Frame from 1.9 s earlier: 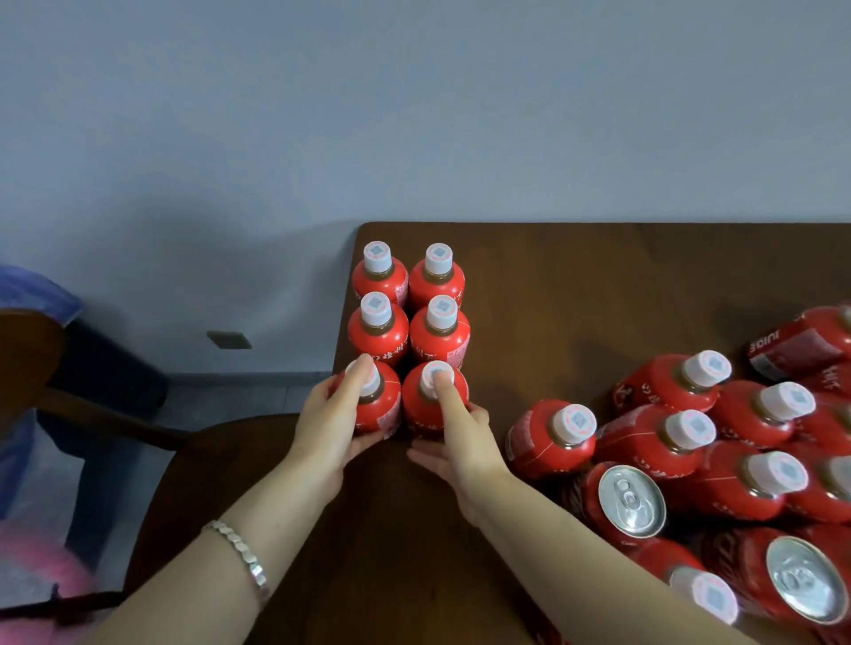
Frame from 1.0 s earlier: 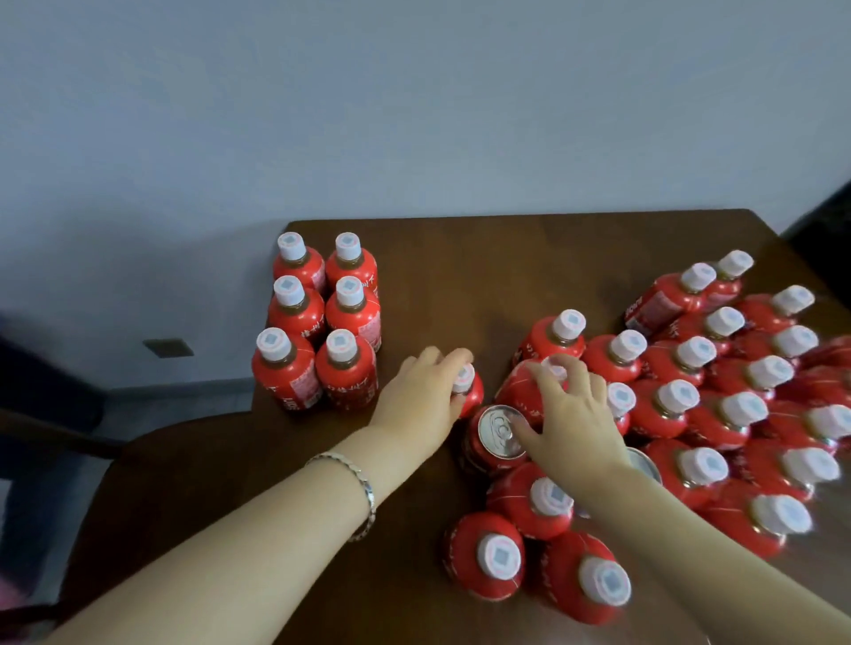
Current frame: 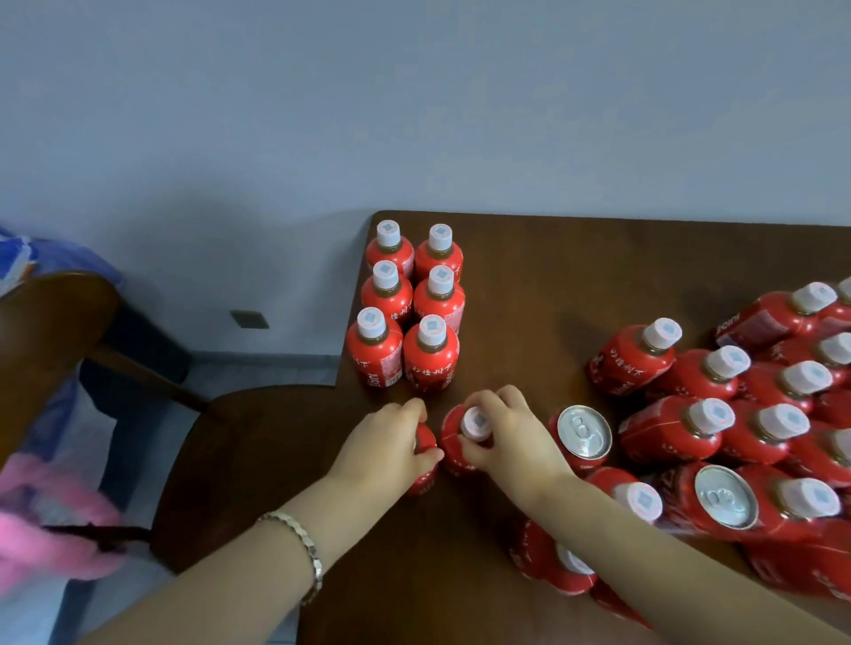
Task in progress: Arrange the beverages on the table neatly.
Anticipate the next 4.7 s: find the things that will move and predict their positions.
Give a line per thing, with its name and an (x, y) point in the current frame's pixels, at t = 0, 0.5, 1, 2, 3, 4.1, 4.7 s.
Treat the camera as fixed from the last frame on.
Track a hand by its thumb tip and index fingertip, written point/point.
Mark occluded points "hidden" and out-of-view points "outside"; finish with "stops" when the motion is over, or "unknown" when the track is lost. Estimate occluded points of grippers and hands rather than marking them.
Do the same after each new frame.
red bottle with white cap: (418, 456) (375, 422) (373, 396) (369, 388) stops
red bottle with white cap: (467, 436) (437, 413) (433, 402) (437, 411) stops
red bottle with white cap: (552, 556) (552, 556) (552, 556) (552, 556) (561, 295) (488, 266) (496, 250)
red bottle with white cap: (621, 496) (621, 496) (621, 496) (621, 496) (636, 284) (530, 258) (544, 251)
left hand: (444, 444)/(429, 405) (401, 419)/(362, 396) (401, 386)/(355, 348) (547, 469)/(534, 418) (585, 277)/(569, 262) (488, 274)/(494, 227) (635, 312)/(651, 259)
right hand: (455, 434)/(459, 403) (404, 424)/(451, 392) (404, 414)/(439, 376) (620, 443)/(611, 424) (632, 260)/(663, 258) (508, 267)/(540, 234) (672, 310)/(667, 291)

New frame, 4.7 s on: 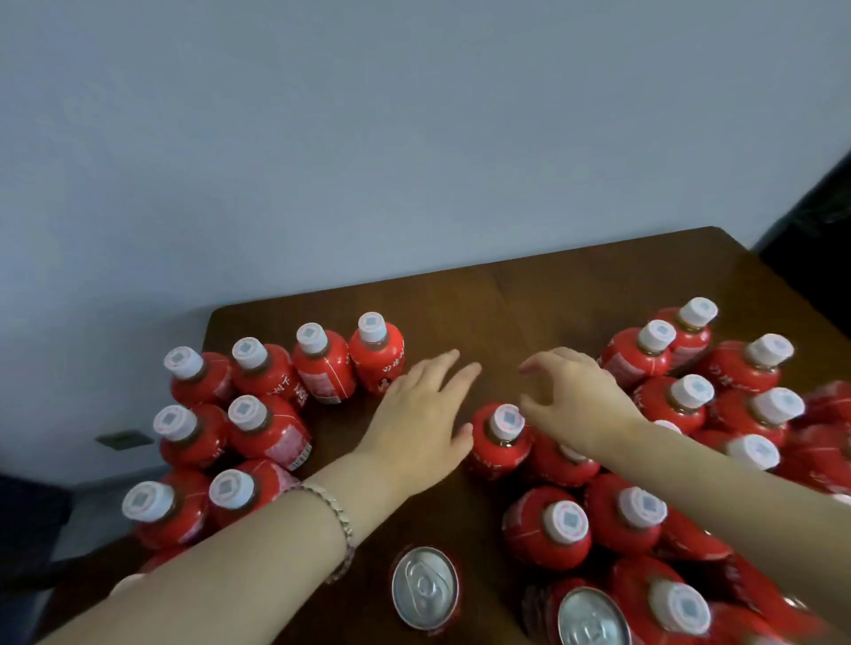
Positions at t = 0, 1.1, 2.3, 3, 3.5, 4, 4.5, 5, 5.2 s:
red bottle with white cap: (497, 439) (337, 408) (325, 404) stops
red bottle with white cap: (561, 459) (387, 407) (388, 393) stops
red bottle with white cap: hidden hidden outside (356, 587) (332, 479) (335, 476) (330, 474) stops
red bottle with white cap: (547, 527) (547, 527) (551, 543) (498, 505) (388, 485) (386, 457) (394, 457) stops
red soda can: (425, 589) (425, 589) (425, 589) (425, 589) (425, 589) (425, 589) (425, 589) (422, 591) (365, 579)
red soda can: (580, 617) (580, 617) (580, 617) (580, 617) (580, 617) (580, 617) (580, 617) (563, 621) (483, 582)
left hand: (474, 412)/(481, 345) (333, 474)/(327, 396) outside (344, 544)/(332, 534) (327, 460)/(315, 445) (295, 542)/(320, 489) (363, 520)/(375, 453) (444, 625)/(436, 538) (391, 602)/(377, 519)
right hand: (517, 397)/(513, 368) (378, 418)/(408, 368) (553, 556)/(547, 486) (494, 495)/(506, 455) (379, 478)/(384, 435) (372, 476)/(403, 417) (547, 518)/(516, 491) outside/(543, 552) (460, 641)/(475, 526)

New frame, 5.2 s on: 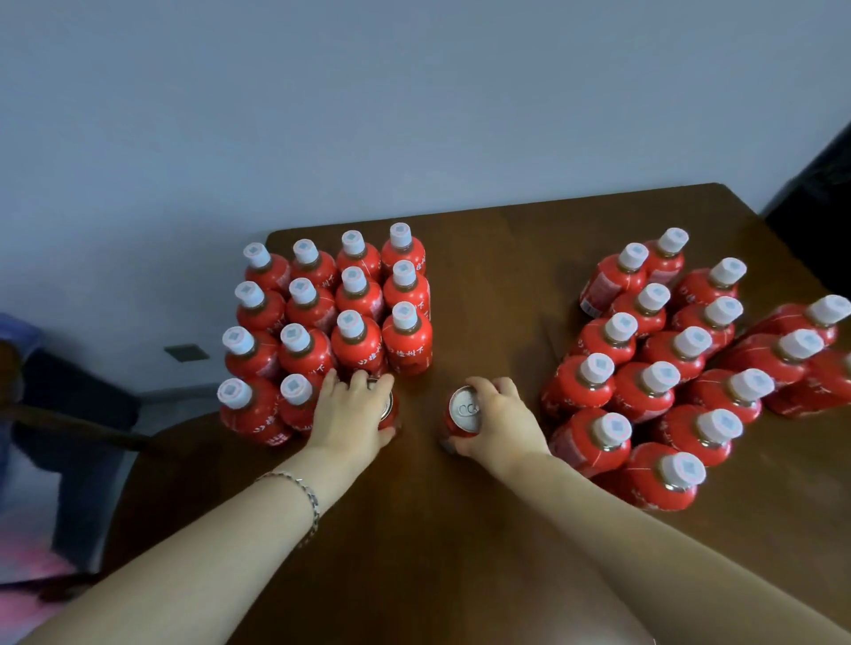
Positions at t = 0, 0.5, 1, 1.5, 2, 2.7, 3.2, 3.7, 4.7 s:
red soda can: (380, 407) (356, 386) (361, 385) (360, 383) (361, 383) (358, 390) stops
red soda can: (465, 414) (414, 384) stops
red bottle with white cap: (580, 382) (580, 382) (580, 382) (580, 382) (580, 382) (580, 382) (543, 382) (462, 260) (443, 256)
red bottle with white cap: (645, 390) (645, 390) (645, 390) (645, 390) (645, 390) (645, 390) (603, 386) (516, 259) (481, 248)
left hand: (399, 418)/(391, 366) (351, 388)/(332, 405) (353, 371)/(355, 399) (233, 350)/(246, 391) (229, 362)/(248, 403) (574, 384)/(567, 353) (558, 372)/(557, 350) (462, 241)/(467, 227) (456, 256)/(446, 231)
right hand: (445, 440)/(463, 376) (407, 361)/(410, 389) (407, 357)/(409, 394) (399, 353)/(389, 388) (404, 356)/(387, 382) (655, 385)/(645, 365) (598, 385)/(598, 365) (513, 250)/(514, 236) (482, 277)/(503, 232)

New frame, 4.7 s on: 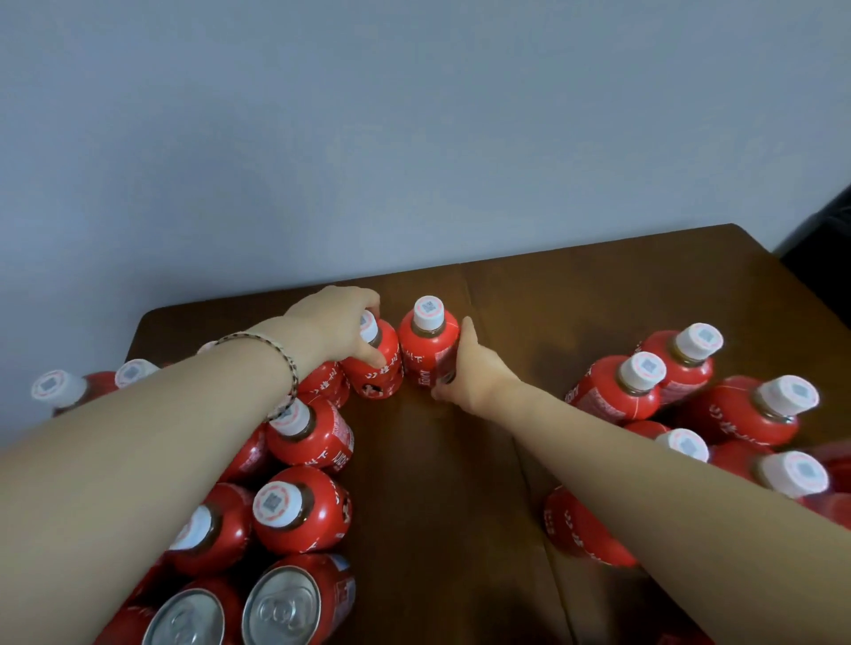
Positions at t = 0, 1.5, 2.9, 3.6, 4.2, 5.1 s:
red bottle with white cap: (374, 355) (369, 349) (373, 338) (364, 332) stops
red bottle with white cap: (428, 340) (433, 339) (428, 330) (441, 328) (429, 328) (429, 328)
red bottle with white cap: (616, 390) (385, 430) (371, 400) stops
red bottle with white cap: (665, 446) (453, 415) (440, 399) stops
red bottle with white cap: outside outside outside outside outside (385, 484)
red bottle with white cap: (588, 527) (588, 527) (588, 527) (588, 527) (617, 553) (453, 478)
left hand: (388, 363)/(376, 321) (389, 415)/(383, 382) (404, 319)/(385, 312) (448, 336)/(446, 307) outside (377, 502)/(383, 442)
right hand: (429, 388)/(461, 314) (451, 409)/(457, 376) (403, 409)/(420, 307) (454, 466)/(466, 381) (653, 568)/(612, 514) (456, 513)/(458, 430)

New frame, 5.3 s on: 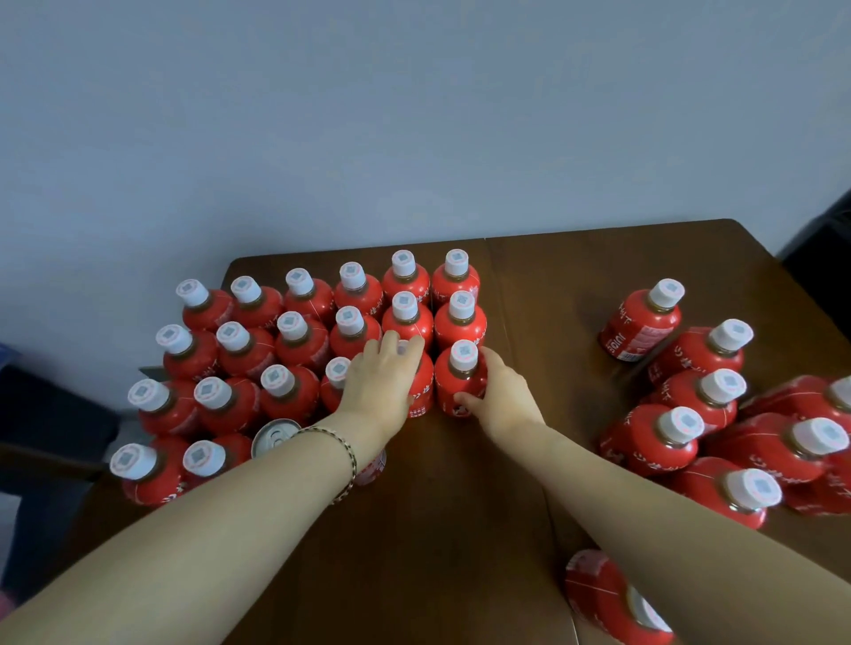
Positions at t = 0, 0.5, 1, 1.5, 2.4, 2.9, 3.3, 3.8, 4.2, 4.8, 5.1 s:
red bottle with white cap: (653, 438) (653, 438) (669, 438) (574, 450) (416, 435) (411, 433) stops
red bottle with white cap: (725, 492) (725, 492) (717, 496) (665, 461) (469, 431) stops
red bottle with white cap: (616, 597) (616, 597) (616, 597) (616, 597) (616, 597) (616, 597) (591, 517) (564, 430) (544, 368) (507, 291) (503, 286)
red bottle with white cap: (698, 400) (698, 400) (698, 400) (698, 400) (698, 400) (698, 400) (698, 400) (692, 418) (607, 368) (558, 290) (548, 281)
left hand: (406, 388)/(415, 338) (415, 390)/(428, 331) (683, 448)/(707, 408) (595, 454)/(591, 420) (421, 453)/(421, 389) (409, 437)/(417, 364) unknown
right hand: (455, 391)/(476, 343) (518, 423)/(513, 396) (728, 473)/(730, 455) (667, 465)/(673, 428) (463, 449)/(475, 396) (510, 477)/(495, 443) (765, 442)/(713, 376) (704, 416)/(692, 389) (605, 356)/(610, 341) (533, 311)/(558, 263) (524, 302)/(550, 255)

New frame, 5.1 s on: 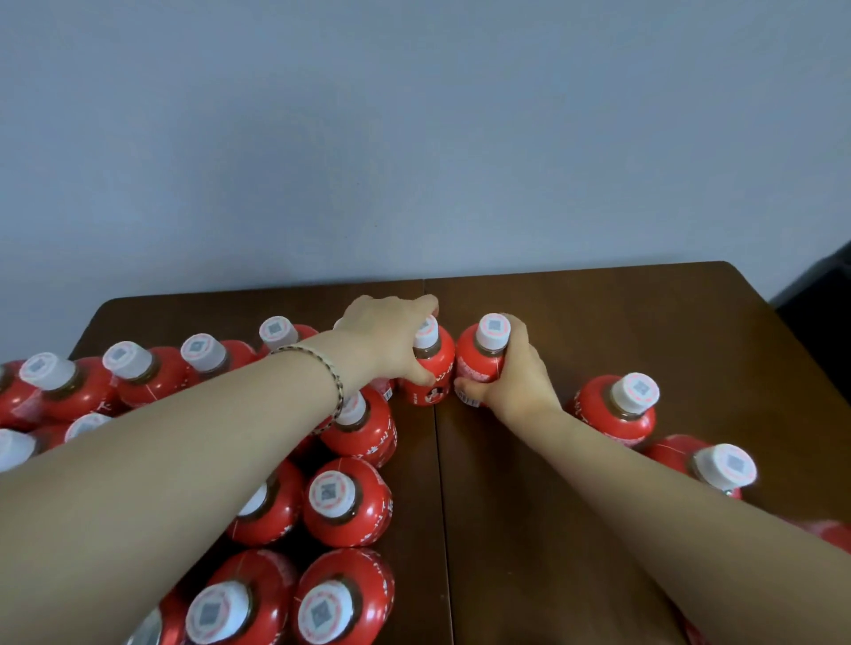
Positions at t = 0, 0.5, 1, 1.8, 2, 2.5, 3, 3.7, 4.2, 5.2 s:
red bottle with white cap: (614, 408) (614, 408) (625, 425) (444, 423) (437, 413) (432, 411) stops
red bottle with white cap: (698, 467) (698, 467) (683, 484) (501, 416) (498, 410) (495, 408) (502, 416) stops
red bottle with white cap: outside outside outside outside outside outside outside outside (440, 502) (438, 517)
red bottle with white cap: outside outside outside outside outside outside outside (653, 640) (506, 492) hidden
left hand: (439, 373)/(434, 307) (430, 371)/(418, 276) (637, 434)/(642, 405) (445, 402)/(447, 381) (443, 451)/(430, 366) (426, 420)/(443, 348) (662, 639)/(626, 603) outside/(548, 633) (438, 497)/(444, 433) (542, 572)/(601, 468)
right hand: (453, 382)/(492, 316) (517, 391)/(516, 352) (698, 492)/(712, 438) (486, 410)/(517, 365) (474, 438)/(526, 382) (476, 451)/(510, 397) (768, 623)/(708, 571) outside/(674, 606) (503, 492)/(523, 445) (810, 591)/(754, 526)

